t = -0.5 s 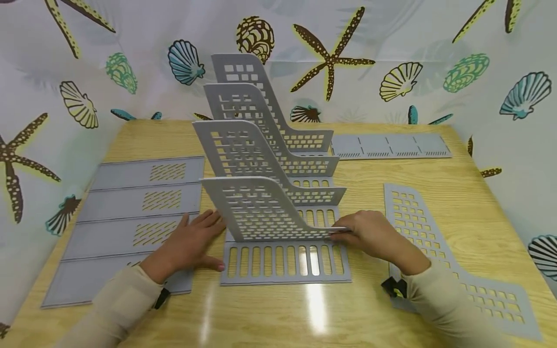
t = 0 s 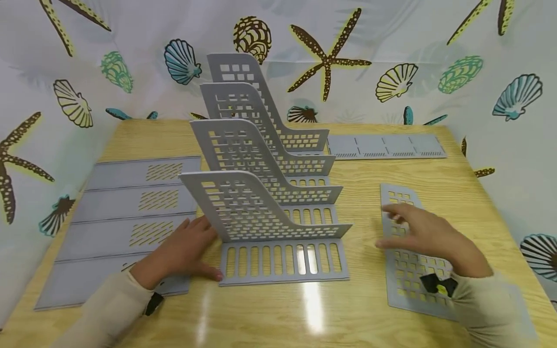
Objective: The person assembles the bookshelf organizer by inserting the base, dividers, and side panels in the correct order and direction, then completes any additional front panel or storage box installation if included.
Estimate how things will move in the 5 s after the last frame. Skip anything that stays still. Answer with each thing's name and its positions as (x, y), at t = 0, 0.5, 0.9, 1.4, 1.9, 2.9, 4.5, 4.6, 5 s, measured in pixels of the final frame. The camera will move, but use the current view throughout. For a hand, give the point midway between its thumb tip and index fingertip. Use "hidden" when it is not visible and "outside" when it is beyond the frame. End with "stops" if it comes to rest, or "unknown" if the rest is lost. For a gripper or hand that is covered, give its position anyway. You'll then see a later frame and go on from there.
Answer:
gray L-shaped lattice divider: (418, 262) (439, 257) (411, 257) (430, 232) (428, 242) (352, 268) (255, 257) (255, 257) (252, 261)
left hand: (232, 244) (235, 246) (239, 241) (238, 240) (238, 240) (239, 247) (234, 225) (232, 220) (207, 169)
right hand: (374, 225) (442, 246) (425, 253) (425, 247) (419, 253) (359, 262) unknown

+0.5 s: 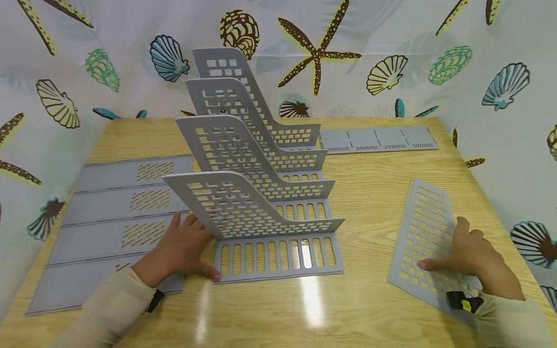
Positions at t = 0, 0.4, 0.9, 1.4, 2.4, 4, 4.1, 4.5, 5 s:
gray slotted base panel: (285, 208) (285, 208) (285, 208) (289, 203) (289, 212) (290, 207) (290, 207) (289, 208) (322, 212)
gray L-shaped lattice divider: (255, 100) (255, 100) (255, 100) (255, 100) (255, 100) (255, 100) (255, 100) (254, 101) (263, 120)
gray L-shaped lattice divider: (247, 117) (247, 117) (247, 117) (247, 117) (247, 117) (247, 117) (247, 117) (238, 130) (255, 190)
gray L-shaped lattice divider: (241, 161) (241, 161) (241, 161) (241, 161) (241, 161) (241, 161) (241, 161) (227, 166) (253, 232)
gray L-shaped lattice divider: (238, 211) (238, 211) (238, 211) (238, 211) (238, 211) (238, 211) (238, 211) (242, 203) (257, 222)
gray L-shaped lattice divider: (428, 248) (401, 249) (418, 224) (416, 234) (342, 262) (248, 254) (248, 254) (244, 258) (253, 290)
left hand: (228, 244) (231, 238) (231, 238) (231, 237) (233, 245) (226, 222) (223, 218) (193, 166) (172, 209)
right hand: (433, 237) (417, 244) (417, 239) (411, 245) (352, 256) unknown

